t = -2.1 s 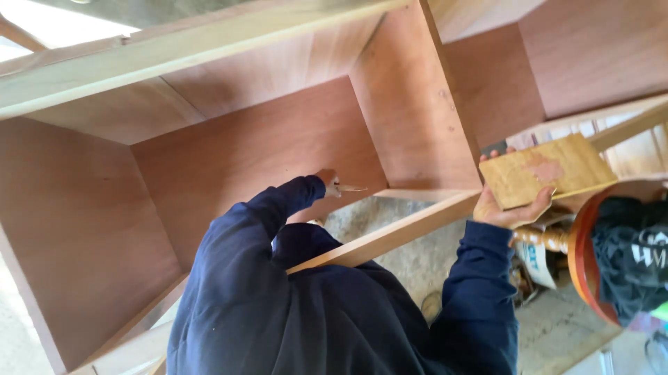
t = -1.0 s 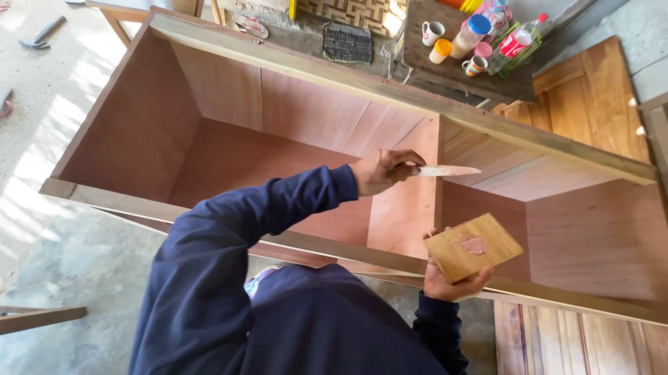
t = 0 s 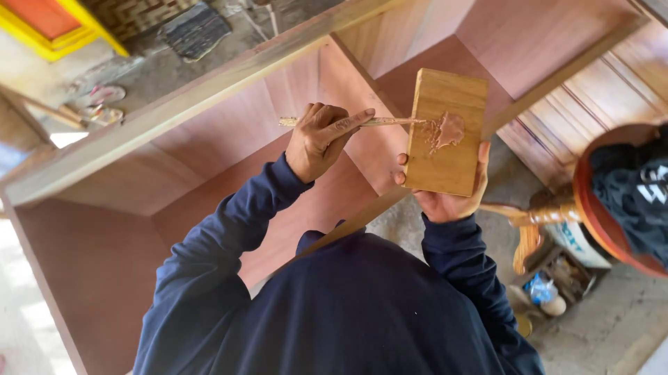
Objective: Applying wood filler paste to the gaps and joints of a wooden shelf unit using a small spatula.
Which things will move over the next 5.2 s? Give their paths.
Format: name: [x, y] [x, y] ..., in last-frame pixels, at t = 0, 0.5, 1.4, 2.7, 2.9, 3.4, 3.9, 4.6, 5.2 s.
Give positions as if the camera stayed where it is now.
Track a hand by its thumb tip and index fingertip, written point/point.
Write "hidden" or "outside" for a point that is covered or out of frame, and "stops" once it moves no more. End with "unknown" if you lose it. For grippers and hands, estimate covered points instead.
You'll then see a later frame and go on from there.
narrow wooden spatula: [353, 122] [331, 118] [389, 134] [408, 149] [363, 146] [404, 143] [363, 112] [361, 106] [355, 144]
small wooden board with pink filler: [446, 132] [489, 162] [498, 164] [491, 168] [514, 180] [488, 170] [486, 164] [463, 170] [430, 179]
left hand: [354, 132]/[370, 113] [333, 124]/[349, 110] [381, 134]/[398, 113] [407, 142]/[411, 148] [373, 144]/[374, 150] [405, 144]/[420, 135] [354, 113]/[365, 110] [353, 107]/[363, 101] [357, 152]/[364, 135]
right hand: [493, 145]/[444, 120] [538, 187]/[486, 141] [546, 188]/[495, 157] [537, 186]/[487, 160] [553, 196]/[497, 164] [532, 192]/[489, 160] [542, 191]/[482, 151] [509, 187]/[448, 155] [469, 188]/[421, 165]

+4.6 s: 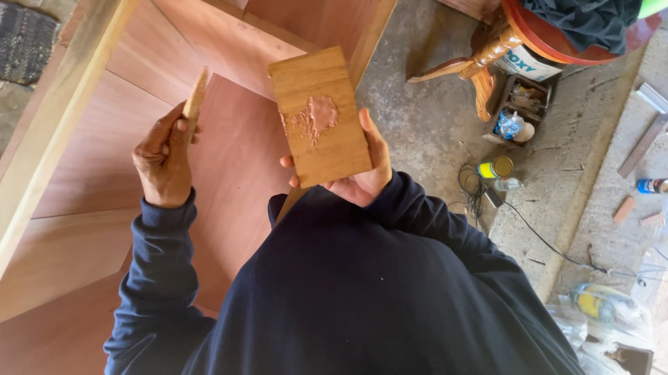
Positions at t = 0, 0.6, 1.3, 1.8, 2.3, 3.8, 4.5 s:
narrow wooden spatula: [191, 112] [217, 151] [217, 164] [217, 160] [219, 157] [216, 167] [226, 162]
small wooden board with pink filler: [320, 117] [309, 136] [310, 122] [314, 115] [309, 122] [333, 66] [342, 54]
left hand: [182, 121]/[190, 105] [224, 158]/[218, 137] [215, 170]/[213, 146] [212, 168]/[214, 151] [221, 163]/[216, 144] [208, 158]/[219, 154] [236, 157]/[233, 148]
right hand: [369, 106]/[300, 110] [345, 123]/[293, 127] [355, 109]/[291, 113] [359, 104]/[302, 115] [353, 106]/[294, 123] [367, 62]/[320, 58] [375, 51]/[333, 42]

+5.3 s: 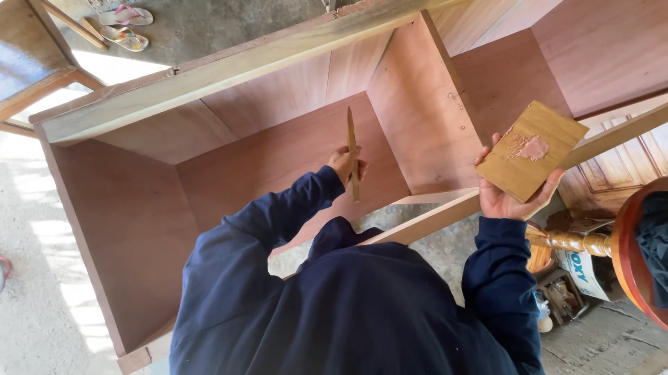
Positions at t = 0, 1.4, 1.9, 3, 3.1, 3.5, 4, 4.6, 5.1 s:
narrow wooden spatula: [353, 154] [368, 181] [364, 186] [326, 129] [318, 132] [312, 175] [326, 164] [346, 172] [387, 138]
small wooden board with pink filler: [531, 150] [465, 85] [450, 86] [408, 112] [404, 120] [380, 133] [443, 132] [599, 224] [526, 278]
left hand: [358, 149]/[359, 150] [373, 175]/[376, 180] [364, 175]/[370, 182] [323, 119]/[332, 124] [314, 122]/[324, 124] [310, 174]/[320, 165] [333, 172]/[334, 164] [342, 165]/[347, 151] [391, 142]/[397, 129]
right hand: [566, 173]/[530, 137] [495, 88]/[456, 77] [476, 90]/[443, 79] [432, 118]/[406, 94] [429, 128]/[403, 104] [408, 139]/[374, 120] [478, 132]/[432, 115] [641, 249]/[596, 203] [563, 289]/[510, 262]

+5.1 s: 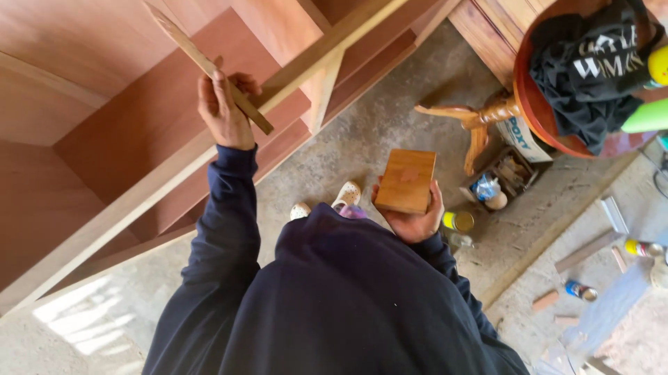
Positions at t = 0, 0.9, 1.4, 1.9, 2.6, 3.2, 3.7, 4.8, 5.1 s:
narrow wooden spatula: [211, 71] [65, 128] [12, 164] [25, 200] [180, 100] outside outside outside outside
small wooden board with pink filler: [406, 181] [424, 149] [494, 53] outside outside outside outside outside outside
left hand: [216, 74]/[222, 55] [61, 122]/[73, 115] [19, 164]/[27, 151] [28, 202]/[37, 186] [203, 123]/[173, 105] outside outside outside outside
right hand: [435, 182]/[391, 170] [456, 157]/[411, 130] [533, 77]/[484, 40] outside outside outside outside outside outside

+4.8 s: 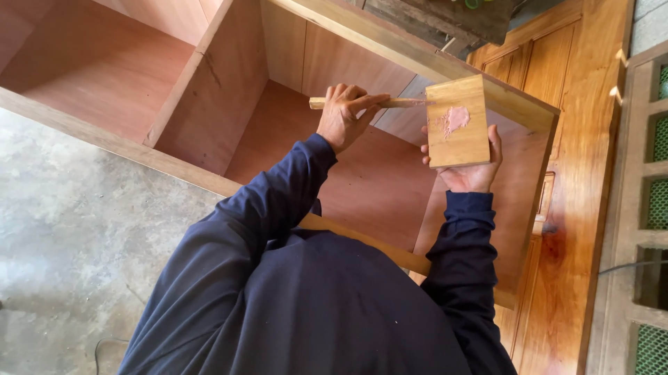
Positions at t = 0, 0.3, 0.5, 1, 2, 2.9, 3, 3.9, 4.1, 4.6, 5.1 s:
narrow wooden spatula: [373, 103] [368, 105] [366, 104] [373, 105] [373, 106] [372, 105] [372, 105] [378, 115] [375, 114] [373, 106] [372, 75]
small wooden board with pink filler: [457, 121] [459, 123] [460, 122] [453, 121] [449, 123] [445, 125] [445, 126] [472, 122] [543, 129] [579, 141] [587, 140]
left hand: [378, 108]/[387, 96] [376, 109]/[385, 97] [376, 109]/[385, 96] [381, 111]/[390, 101] [382, 111]/[393, 102] [383, 113]/[393, 106] [383, 114]/[393, 106] [376, 125]/[385, 113] [377, 127]/[384, 111] [377, 112]/[381, 103] [377, 81]/[385, 75]
right hand: [500, 126]/[451, 107] [500, 128]/[449, 110] [505, 129]/[452, 109] [498, 126]/[441, 111] [492, 124]/[439, 111] [488, 123]/[434, 114] [488, 123]/[434, 114] [512, 128]/[460, 112] [576, 150]/[531, 119] [601, 172]/[567, 132] [610, 171]/[578, 126]

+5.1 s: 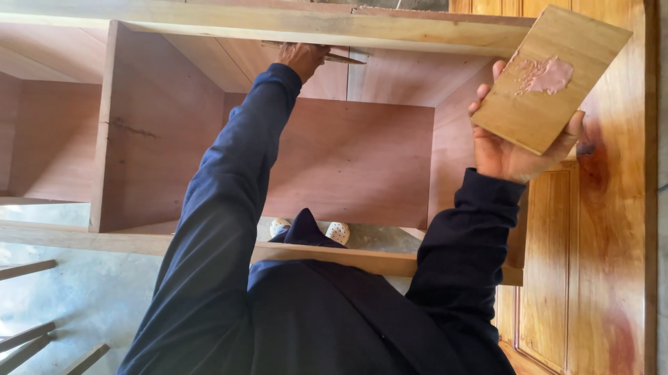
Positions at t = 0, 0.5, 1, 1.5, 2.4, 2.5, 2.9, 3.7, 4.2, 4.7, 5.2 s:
narrow wooden spatula: [315, 54] [314, 54] [314, 53] [314, 54] [312, 56] [312, 56] [310, 56] [313, 56] [313, 57] [306, 61] [320, 73]
small wooden board with pink filler: [551, 79] [547, 78] [545, 79] [543, 80] [540, 82] [540, 81] [540, 82] [535, 82] [535, 82] [537, 82] [529, 79]
left hand: [322, 59]/[329, 49] [326, 59]/[330, 48] [326, 57]/[328, 48] [325, 57]/[327, 49] [326, 55]/[324, 48] [324, 55]/[323, 47] [319, 58]/[323, 47] [325, 59]/[325, 53] [324, 58]/[324, 53] [315, 64]/[316, 63] [330, 81]/[334, 73]
right hand: [585, 116]/[539, 61] [581, 113]/[533, 67] [580, 115]/[533, 66] [578, 115]/[530, 68] [573, 116]/[529, 69] [574, 117]/[529, 70] [573, 115]/[526, 70] [570, 115]/[524, 69] [570, 115]/[526, 64] [572, 117]/[523, 68] [566, 111]/[524, 58]

